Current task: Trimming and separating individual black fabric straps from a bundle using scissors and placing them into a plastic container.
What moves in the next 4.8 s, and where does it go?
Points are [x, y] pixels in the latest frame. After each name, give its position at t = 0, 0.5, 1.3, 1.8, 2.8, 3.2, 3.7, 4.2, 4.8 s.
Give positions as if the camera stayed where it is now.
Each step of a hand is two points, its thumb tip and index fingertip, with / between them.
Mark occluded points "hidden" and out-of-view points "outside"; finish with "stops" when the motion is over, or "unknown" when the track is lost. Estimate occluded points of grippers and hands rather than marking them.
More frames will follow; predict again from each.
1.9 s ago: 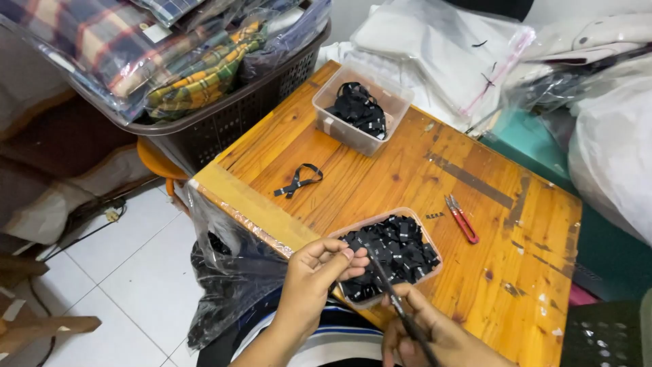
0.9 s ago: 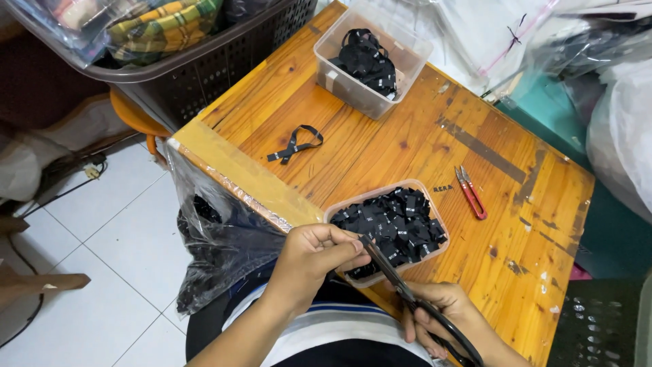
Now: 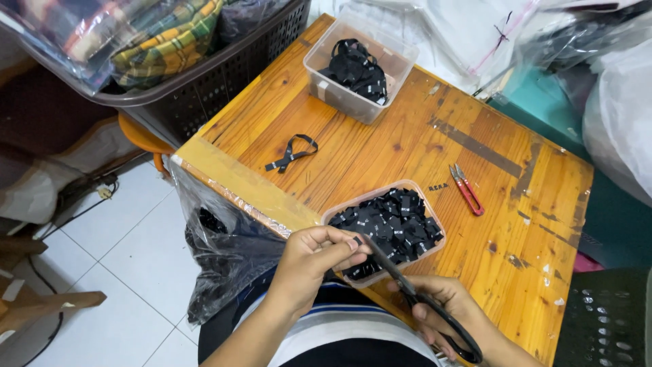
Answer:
large black scissors: [413, 293] [434, 275] [442, 286] [415, 301] [425, 291] [434, 283] [441, 279] [452, 287] [417, 302]
long black label strap: [359, 241] [403, 301] [365, 255] [361, 247] [367, 252] [401, 307] [403, 303] [372, 266] [372, 250]
left hand: [357, 245]/[359, 247] [407, 311]/[408, 309] [359, 258]/[367, 256] [358, 247]/[366, 253] [366, 253]/[370, 259] [408, 313]/[406, 321] [406, 312]/[402, 313] [372, 269]/[379, 269] [366, 253]/[372, 254]
right hand: [412, 307]/[389, 287] [404, 296]/[415, 257] [461, 338]/[414, 270] [412, 314]/[390, 298] [410, 306]/[401, 290] [402, 309]/[412, 271] [409, 303]/[418, 265] [470, 337]/[425, 272] [414, 314]/[394, 305]

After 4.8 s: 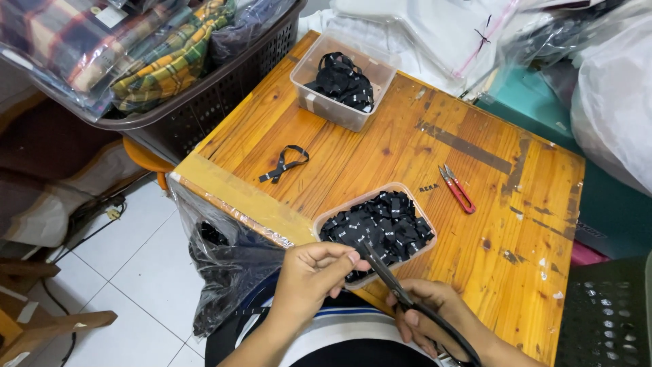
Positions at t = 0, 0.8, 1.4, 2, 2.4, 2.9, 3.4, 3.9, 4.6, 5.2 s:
large black scissors: [409, 301] [407, 298] [419, 286] [426, 280] [423, 293] [434, 291] [411, 303] [409, 301] [409, 300] [425, 297]
long black label strap: [361, 252] [357, 249] [378, 272] [380, 276] [397, 299] [362, 267] [361, 251] [363, 254] [361, 252] [398, 303]
left hand: [355, 255]/[361, 256] [353, 253]/[363, 256] [366, 268]/[373, 274] [377, 278]/[379, 286] [395, 303]/[394, 311] [367, 274]/[372, 271] [357, 258]/[361, 257] [360, 257]/[366, 262] [358, 257]/[364, 260] [398, 308]/[396, 318]
right hand: [405, 313]/[388, 306] [398, 305]/[388, 309] [439, 306]/[386, 277] [428, 286]/[393, 281] [398, 294]/[396, 296] [446, 336]/[405, 296] [417, 317]/[388, 318] [403, 305]/[392, 322] [395, 307]/[404, 324] [397, 302]/[402, 305]

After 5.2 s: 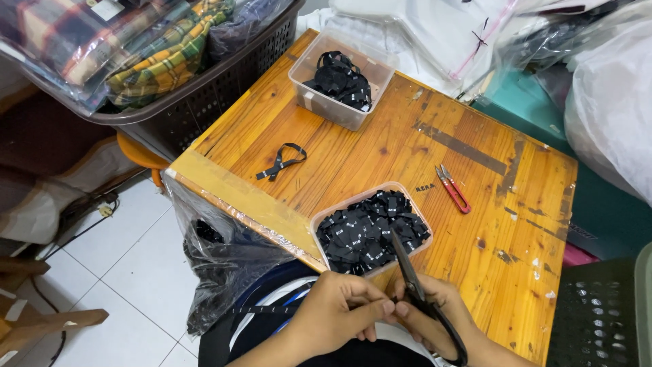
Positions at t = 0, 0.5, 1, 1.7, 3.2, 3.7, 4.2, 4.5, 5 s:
large black scissors: [420, 296] [446, 280] [407, 307] [408, 303] [405, 297] [405, 298] [424, 285] [427, 278] [429, 294]
long black label strap: [393, 302] [393, 291] [345, 241] [361, 256] [362, 254] [360, 251] [389, 288] [390, 289] [352, 249]
left hand: [393, 306]/[392, 317] [384, 295]/[386, 304] [337, 247]/[343, 241] [359, 262]/[366, 258] [359, 258]/[368, 258] [356, 256]/[363, 256] [383, 290]/[389, 298] [384, 293]/[389, 301] [348, 253]/[354, 250]
right hand: [392, 301]/[397, 304] [420, 284]/[421, 288] [418, 344]/[388, 320] [412, 314]/[392, 318] [399, 296]/[399, 317] [391, 300]/[398, 317] [402, 292]/[393, 285] [401, 279]/[401, 285] [440, 338]/[397, 295]

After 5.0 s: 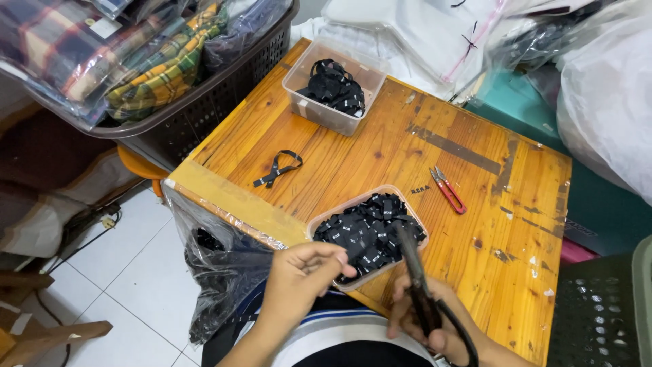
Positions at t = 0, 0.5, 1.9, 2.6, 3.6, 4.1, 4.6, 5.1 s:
large black scissors: [424, 296] [406, 307] [403, 301] [415, 284] [423, 301] [404, 306] [407, 307] [401, 303]
long black label strap: [348, 254] [357, 254] [360, 255] [373, 280] [349, 256] [356, 253] [352, 248] [356, 255]
left hand: [344, 257]/[350, 255] [354, 258]/[358, 256] [359, 258]/[366, 256] [369, 275]/[372, 280] [344, 263]/[349, 261] [350, 258]/[354, 257] [347, 254]/[351, 251] [354, 259]/[361, 263]
right hand: [434, 339]/[393, 297] [404, 326]/[385, 318] [385, 299]/[394, 323] [394, 290]/[379, 283] [439, 354]/[395, 300] [402, 324]/[379, 316] [396, 321]/[380, 316] [392, 304]/[382, 320]

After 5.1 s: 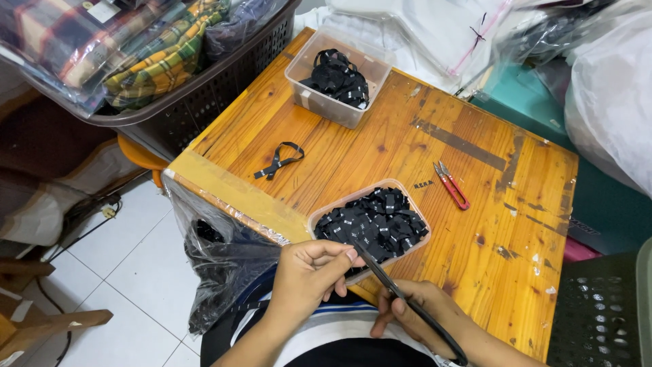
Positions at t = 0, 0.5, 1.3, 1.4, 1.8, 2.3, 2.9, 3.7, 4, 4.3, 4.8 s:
large black scissors: [402, 298] [402, 296] [401, 293] [408, 291] [414, 289] [444, 274] [407, 301] [408, 301] [406, 297] stops
long black label strap: [357, 249] [357, 250] [352, 244] [350, 246] [387, 291] [393, 281] [351, 240] [358, 247] stops
left hand: [355, 253]/[362, 257] [354, 252]/[361, 258] [350, 247]/[357, 251] [348, 245]/[354, 249] [387, 294]/[387, 304] [385, 290]/[386, 297] [344, 244]/[348, 240] [355, 251]/[361, 252] stops
right hand: [393, 299]/[382, 314] [392, 298]/[384, 313] [386, 300]/[388, 315] [393, 294]/[384, 305] [386, 295]/[390, 294] [416, 269]/[421, 282] [414, 338]/[382, 311] [403, 322]/[384, 314] [398, 304]/[388, 315] [395, 297]/[391, 316] [391, 300]/[394, 317]

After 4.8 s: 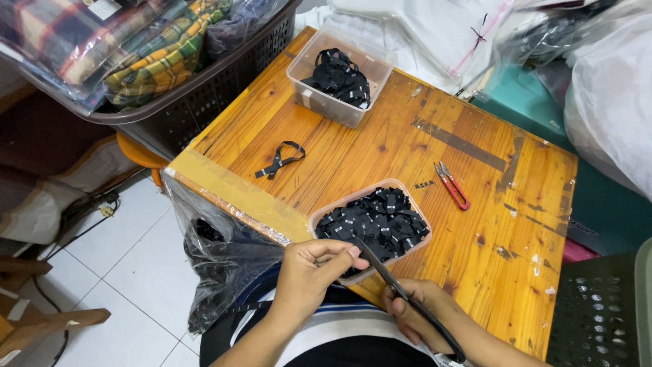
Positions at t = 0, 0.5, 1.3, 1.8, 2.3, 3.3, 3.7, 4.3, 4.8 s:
large black scissors: [404, 295] [419, 285] [432, 290] [408, 305] [412, 304] [406, 298] [406, 298] [407, 295] [419, 288]
long black label strap: [359, 248] [388, 289] [364, 257] [354, 242] [355, 244] [359, 251] [360, 250] [352, 241] [390, 295]
left hand: [356, 251]/[363, 251] [386, 291]/[390, 297] [362, 263]/[369, 263] [347, 246]/[357, 248] [349, 249]/[359, 249] [358, 254]/[364, 257] [359, 254]/[365, 259] [347, 245]/[353, 244] [393, 300]/[394, 309]
right hand: [391, 300]/[394, 317] [391, 295]/[388, 288] [430, 326]/[401, 287] [415, 342]/[383, 313] [418, 341]/[384, 312] [396, 303]/[383, 314] [388, 306]/[394, 317] [441, 313]/[388, 313] [393, 293]/[390, 291]

